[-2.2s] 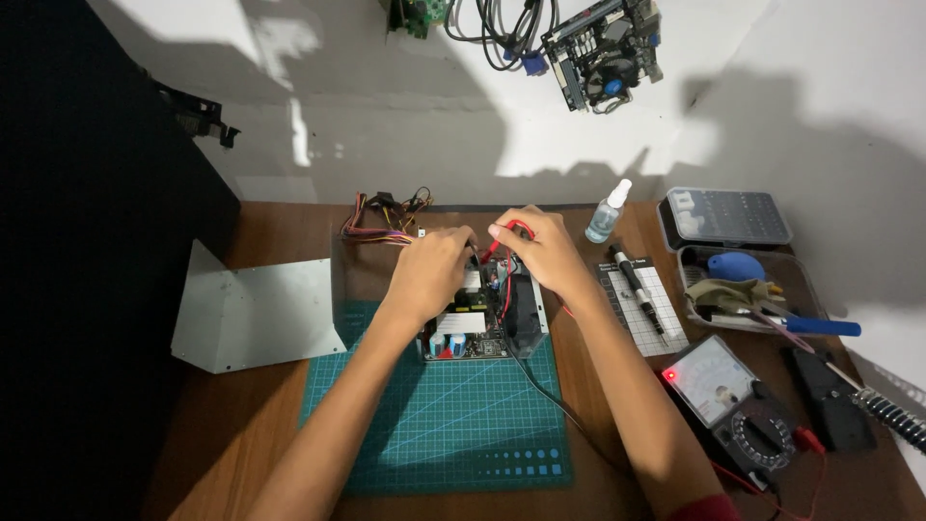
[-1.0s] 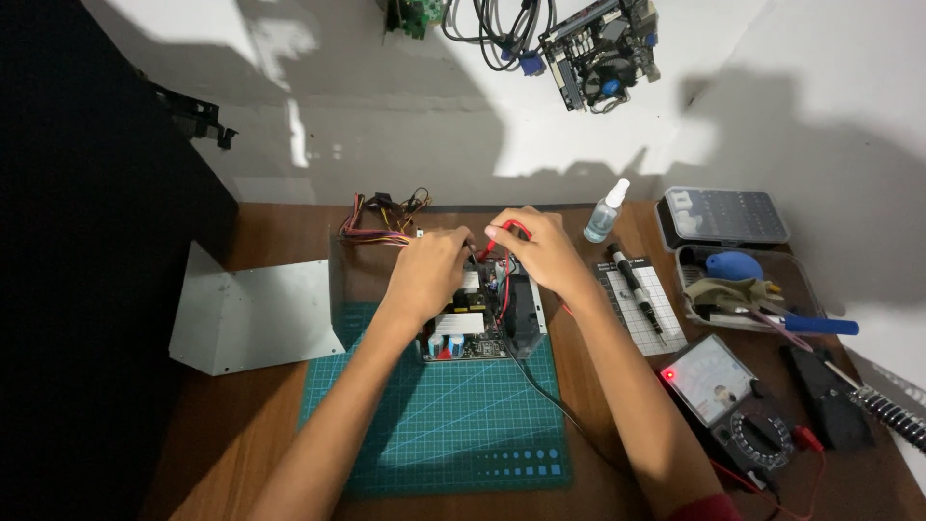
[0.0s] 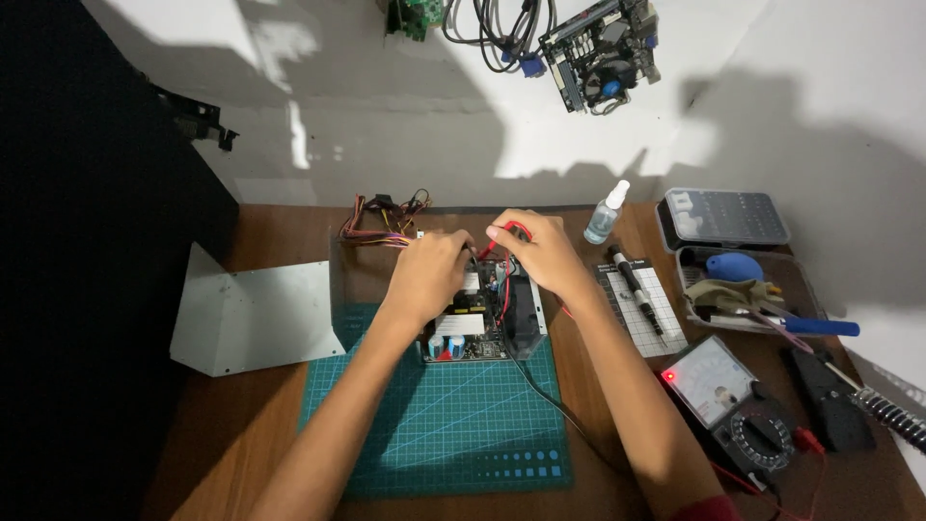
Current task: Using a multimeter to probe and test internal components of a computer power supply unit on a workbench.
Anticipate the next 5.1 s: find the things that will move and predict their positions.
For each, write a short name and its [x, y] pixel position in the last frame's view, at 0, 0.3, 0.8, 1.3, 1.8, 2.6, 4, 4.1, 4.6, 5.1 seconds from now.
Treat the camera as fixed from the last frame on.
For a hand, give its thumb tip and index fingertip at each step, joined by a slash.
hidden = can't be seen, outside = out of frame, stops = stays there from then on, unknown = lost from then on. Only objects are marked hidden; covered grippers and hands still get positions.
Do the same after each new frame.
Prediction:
left hand: [464, 253]/[467, 253] [466, 252]/[471, 249] [463, 254]/[467, 254] [464, 254]/[467, 251] [466, 255]/[468, 251] [477, 263]/[483, 263] stops

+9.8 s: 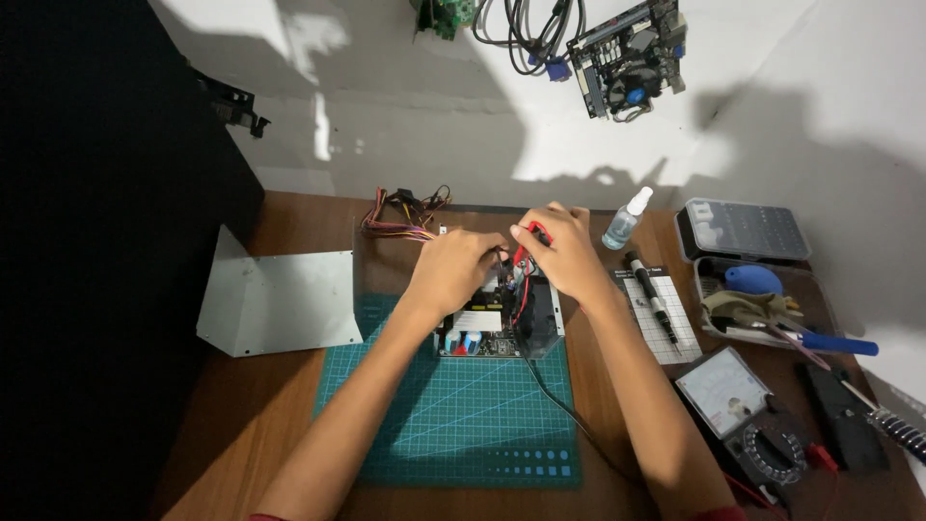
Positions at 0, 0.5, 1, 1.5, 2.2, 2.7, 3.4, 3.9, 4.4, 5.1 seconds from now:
red multimeter probe: [524, 245] [522, 245] [522, 245] [520, 246] [520, 247] [517, 242] [509, 245] [507, 248] [508, 247] [506, 258]
black multimeter probe: [502, 255] [502, 255] [501, 256] [501, 256] [498, 256] [473, 221] [466, 232] [468, 241] [470, 254] [463, 259]
left hand: [494, 260]/[504, 255] [494, 260]/[502, 257] [496, 261]/[501, 258] [496, 261]/[503, 256] [491, 260]/[498, 257] [473, 218]/[481, 213] [454, 217]/[470, 222] [472, 223]/[476, 239] [469, 237]/[468, 251] [459, 236]/[467, 250]

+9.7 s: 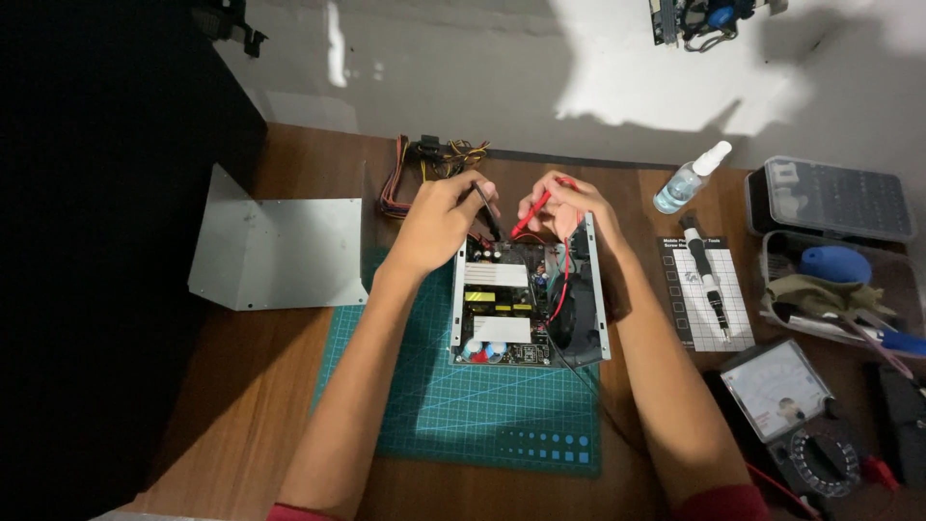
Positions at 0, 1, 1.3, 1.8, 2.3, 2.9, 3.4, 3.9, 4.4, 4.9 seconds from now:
black multimeter probe: [488, 216] [491, 218] [490, 220] [489, 218] [490, 218] [503, 224] [507, 223] [512, 227] stops
left hand: [493, 185]/[500, 207] [495, 187]/[500, 212] [494, 188]/[496, 209] [492, 186]/[497, 210] [496, 184]/[501, 208] [508, 202]/[518, 212] [517, 204]/[523, 208] [514, 200]/[523, 206] [520, 208]/[527, 215] [521, 207]/[527, 210]

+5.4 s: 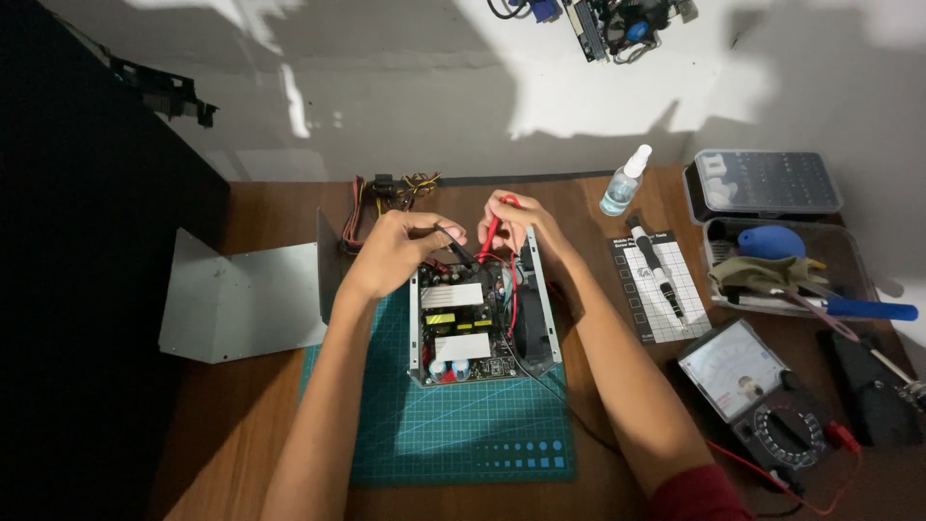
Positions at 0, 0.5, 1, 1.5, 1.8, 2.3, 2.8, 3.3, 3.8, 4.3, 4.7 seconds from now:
black multimeter probe: [459, 250] [458, 251] [461, 252] [460, 253] [460, 252] [447, 247] stops
left hand: [461, 229]/[469, 231] [461, 230]/[467, 235] [465, 236]/[473, 232] [466, 233]/[474, 228] [465, 233]/[473, 232] [450, 220]/[460, 230] stops
right hand: [488, 201]/[487, 219] [490, 198]/[489, 215] [488, 201]/[488, 217] [487, 203]/[487, 219] [488, 204]/[487, 219] [500, 194]/[497, 210] [502, 190]/[501, 212] stops

